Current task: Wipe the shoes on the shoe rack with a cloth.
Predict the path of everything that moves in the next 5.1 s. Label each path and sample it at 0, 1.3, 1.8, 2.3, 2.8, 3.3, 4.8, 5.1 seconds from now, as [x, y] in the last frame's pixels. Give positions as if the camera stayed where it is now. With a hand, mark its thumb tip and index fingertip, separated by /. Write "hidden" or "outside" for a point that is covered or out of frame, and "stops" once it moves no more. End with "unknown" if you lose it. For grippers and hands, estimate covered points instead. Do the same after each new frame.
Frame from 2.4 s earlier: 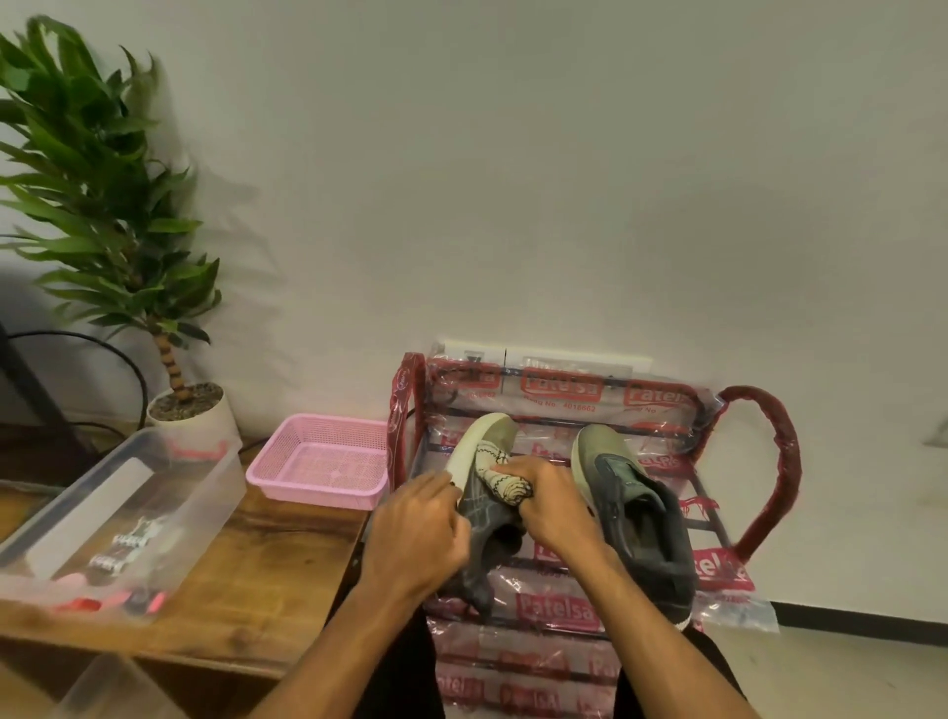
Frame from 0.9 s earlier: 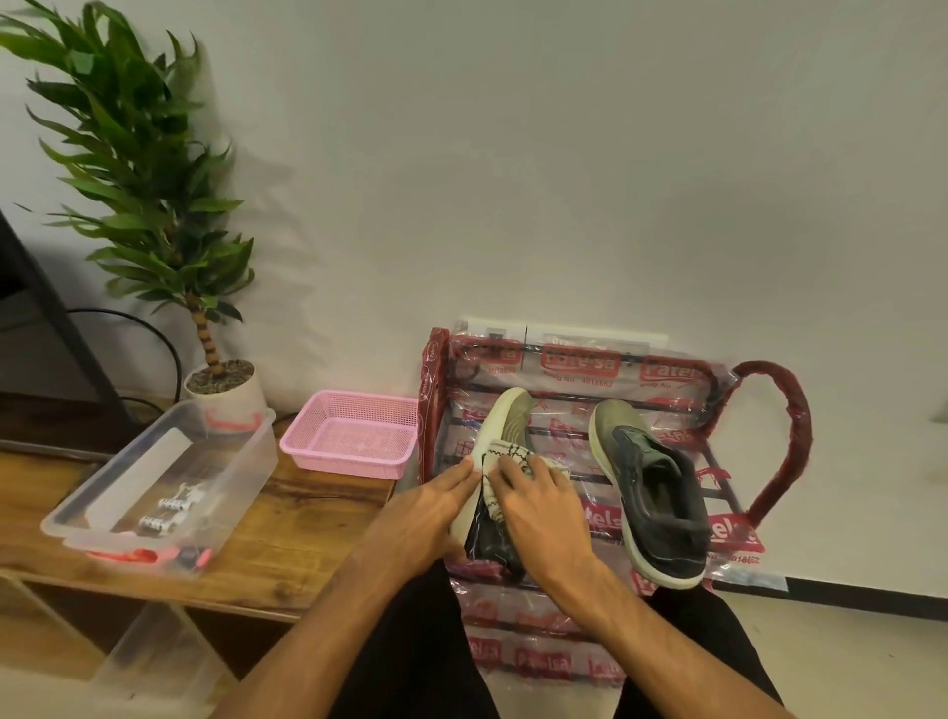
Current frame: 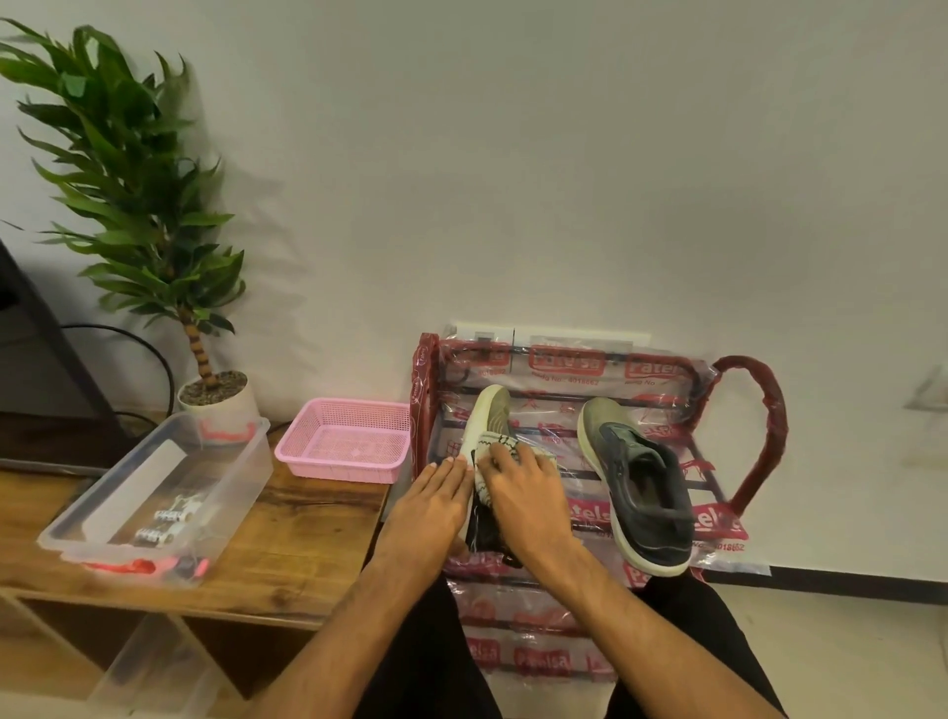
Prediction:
gray-green sneaker with white sole: [478, 471] [480, 473] [479, 460] [478, 446] [480, 442] [479, 441] [487, 470] [482, 453]
checked cloth: [498, 452] [491, 464] [487, 472] [493, 465] [500, 473] [496, 464] [503, 464] [492, 471]
right hand: [498, 498]/[493, 464] [514, 491]/[488, 448] [512, 529]/[495, 464] [496, 510]/[491, 454] [497, 528]/[489, 476] [489, 507]/[482, 464] [524, 482]/[498, 449] [510, 493]/[485, 455]

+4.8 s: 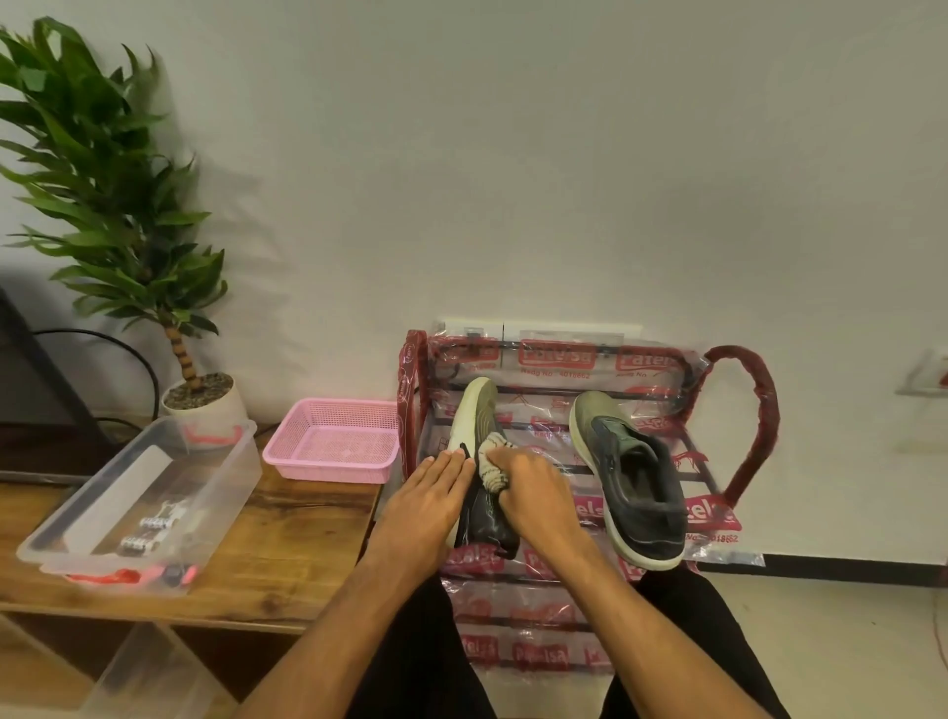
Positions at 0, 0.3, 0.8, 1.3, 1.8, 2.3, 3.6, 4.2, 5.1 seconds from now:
gray-green sneaker with white sole: [477, 468] [472, 451] [473, 447] [471, 470] [480, 464] [474, 468] [473, 467] [480, 459] [478, 460]
checked cloth: [493, 461] [482, 468] [483, 457] [479, 446] [517, 443] [490, 454] [491, 465] [490, 512] [494, 519]
right hand: [515, 480]/[488, 446] [501, 490]/[476, 453] [500, 472]/[481, 440] [492, 463]/[476, 428] [537, 459]/[521, 457] [512, 470]/[488, 453] [514, 483]/[483, 456] [525, 529]/[485, 509] [527, 544]/[509, 546]

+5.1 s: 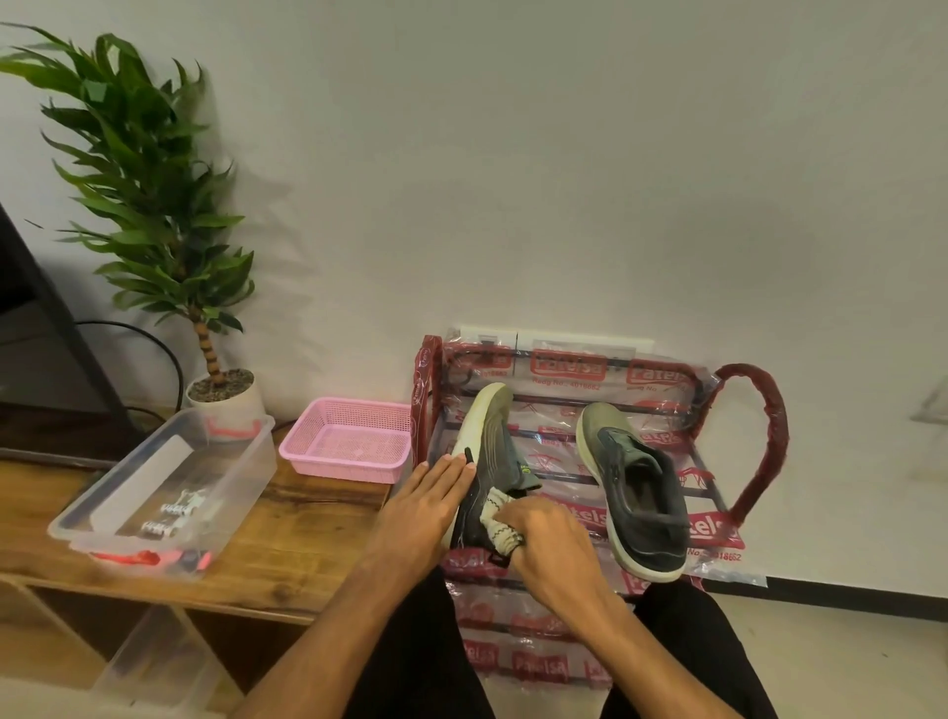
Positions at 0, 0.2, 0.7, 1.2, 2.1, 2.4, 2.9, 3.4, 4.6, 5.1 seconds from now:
gray-green sneaker with white sole: [487, 464] [482, 470] [477, 453] [475, 452] [482, 451] [481, 454] [481, 454] [479, 455] [468, 472] [465, 467]
checked cloth: [501, 522] [509, 477] [498, 475] [502, 478] [493, 482] [490, 486] [483, 495] [478, 492] [468, 449] [468, 435]
left hand: [453, 526]/[472, 447] [466, 545]/[463, 454] [452, 537]/[469, 456] [453, 526]/[469, 449] [454, 525]/[470, 447] [448, 526]/[469, 450] [430, 568]/[459, 476] [440, 533]/[464, 455] [451, 522]/[458, 443] [457, 523]/[460, 442]
right hand: [532, 548]/[514, 549] [535, 503]/[503, 473] [507, 556]/[487, 487] [487, 551]/[484, 494] [514, 535]/[486, 483] [499, 542]/[479, 492] [496, 555]/[473, 496] [497, 525]/[472, 468] [482, 472]/[462, 431] [480, 454]/[466, 416]

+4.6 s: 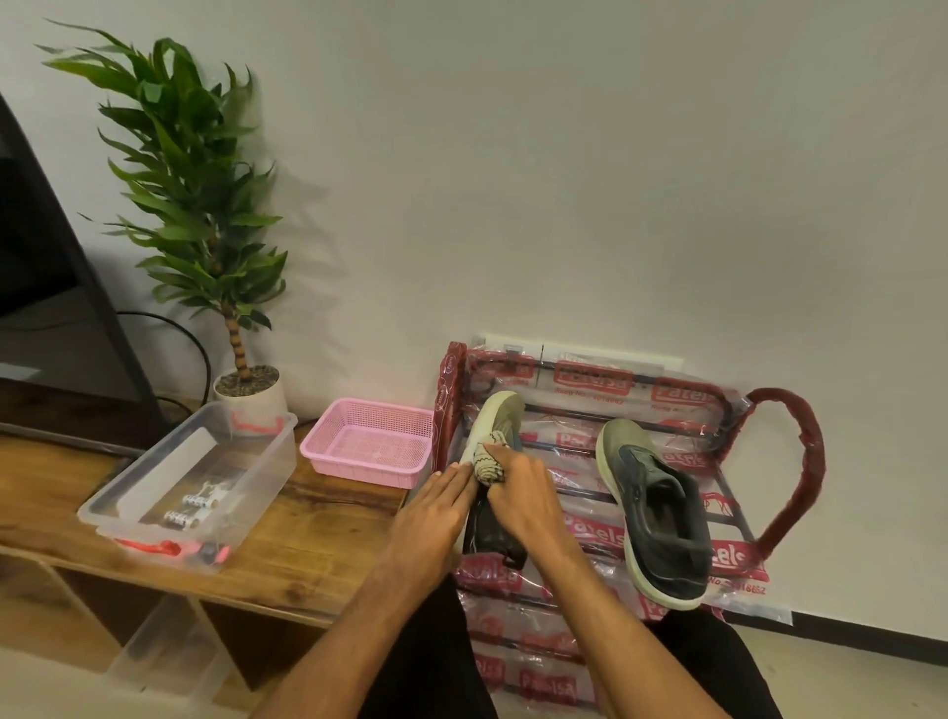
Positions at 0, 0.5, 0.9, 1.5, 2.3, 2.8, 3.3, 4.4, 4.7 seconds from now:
gray-green sneaker with white sole: [489, 483] [486, 478] [485, 485] [484, 486] [480, 475] [500, 474] [503, 478] [497, 414] [486, 416]
checked cloth: [490, 460] [491, 446] [492, 459] [497, 472] [481, 468] [507, 525] [527, 497] [537, 390] [527, 385]
left hand: [469, 533]/[481, 453] [476, 535]/[483, 452] [468, 534]/[482, 455] [473, 536]/[480, 454] [463, 581]/[457, 476] [448, 558]/[462, 479] [481, 560]/[482, 479] [514, 451]/[496, 393] [515, 474]/[491, 404]
right hand: [504, 484]/[485, 441] [502, 466]/[489, 426] [500, 485]/[488, 439] [512, 496]/[485, 482] [507, 491]/[479, 445] [505, 617]/[475, 557] [556, 530]/[522, 478] [548, 443]/[525, 377] [533, 427]/[517, 368]

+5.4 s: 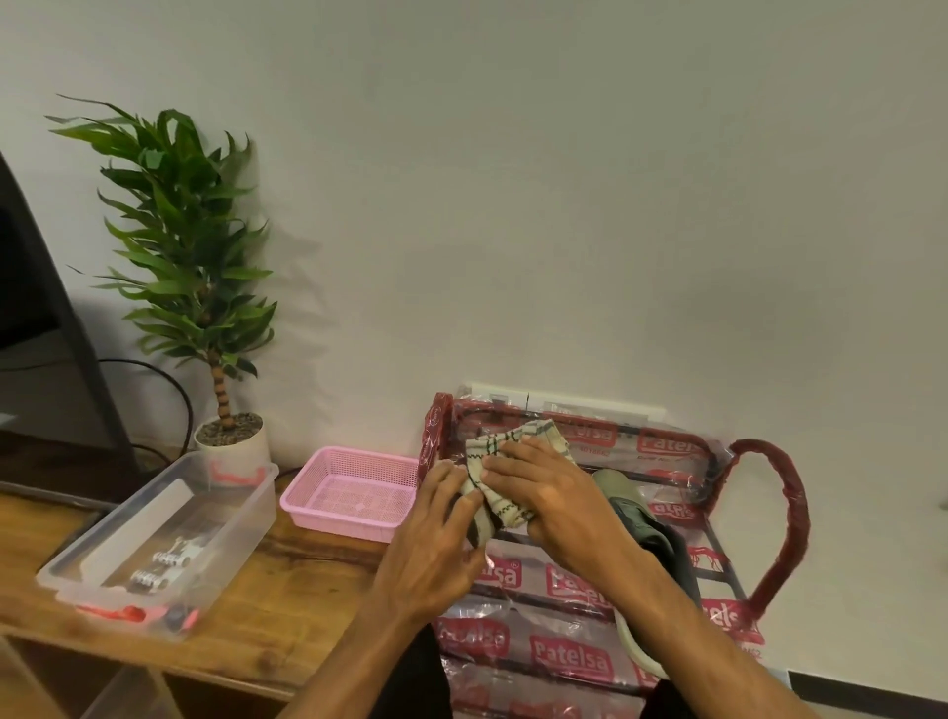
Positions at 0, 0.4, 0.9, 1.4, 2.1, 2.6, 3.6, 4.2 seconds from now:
gray-green sneaker with white sole: [474, 497] [479, 490] [488, 493] [474, 483] [487, 494] [485, 488] [465, 453] [499, 459]
checked cloth: [507, 464] [517, 472] [521, 461] [514, 450] [493, 451] [520, 453] [491, 477] [541, 430]
left hand: [487, 548]/[479, 486] [503, 574]/[505, 519] [511, 558]/[503, 498] [488, 528]/[472, 467] [499, 552]/[489, 488] [502, 556]/[497, 496] [487, 505]/[466, 472] [520, 532]/[496, 473]
right hand: [528, 500]/[486, 470] [518, 516]/[494, 487] [526, 497]/[500, 474] [524, 485]/[494, 461] [496, 476]/[475, 452] [512, 493]/[490, 476] [495, 517]/[476, 466] [554, 465]/[541, 416]

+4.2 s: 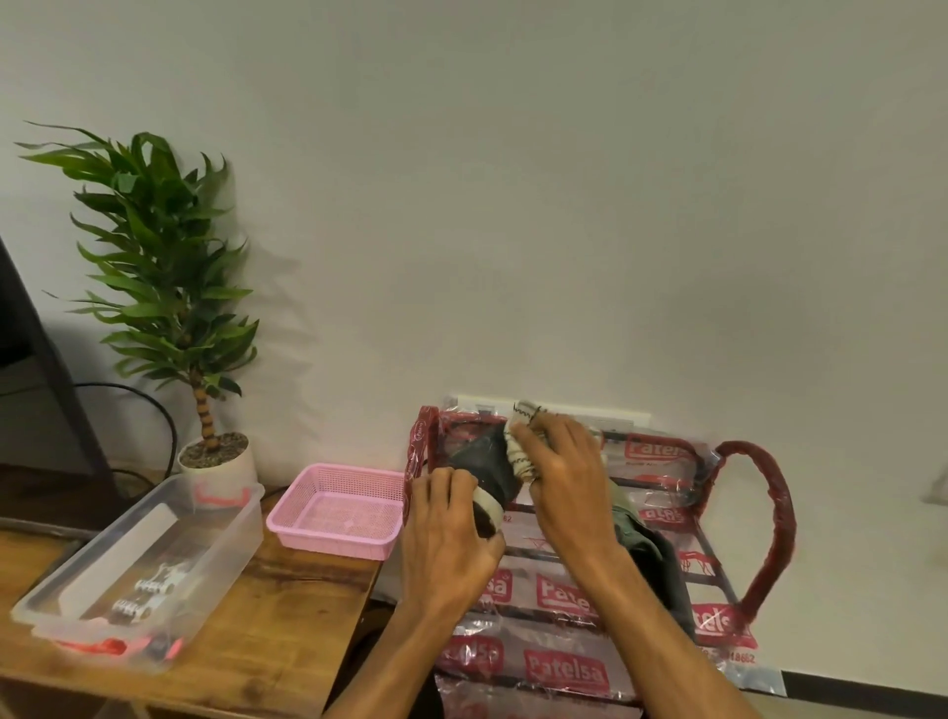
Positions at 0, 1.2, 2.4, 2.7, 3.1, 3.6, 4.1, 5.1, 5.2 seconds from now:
gray-green sneaker with white sole: [483, 471] [491, 481] [458, 472] [446, 478] [450, 471] [444, 472] [446, 475] [449, 468] [452, 471]
checked cloth: [524, 440] [539, 448] [499, 496] [489, 507] [490, 486] [478, 498] [491, 504] [488, 491] [491, 485]
left hand: [506, 545]/[479, 487] [514, 563]/[500, 498] [493, 553]/[471, 493] [486, 560]/[467, 499] [495, 545]/[461, 479] [484, 555]/[458, 504] [490, 566]/[465, 501] [486, 548]/[465, 503] [487, 546]/[466, 503]
right hand: [538, 475]/[524, 427] [537, 491]/[526, 455] [503, 525]/[493, 473] [490, 532]/[476, 485] [491, 504]/[483, 465] [483, 518]/[467, 482] [491, 527]/[474, 484] [484, 514]/[481, 475] [489, 500]/[487, 465]

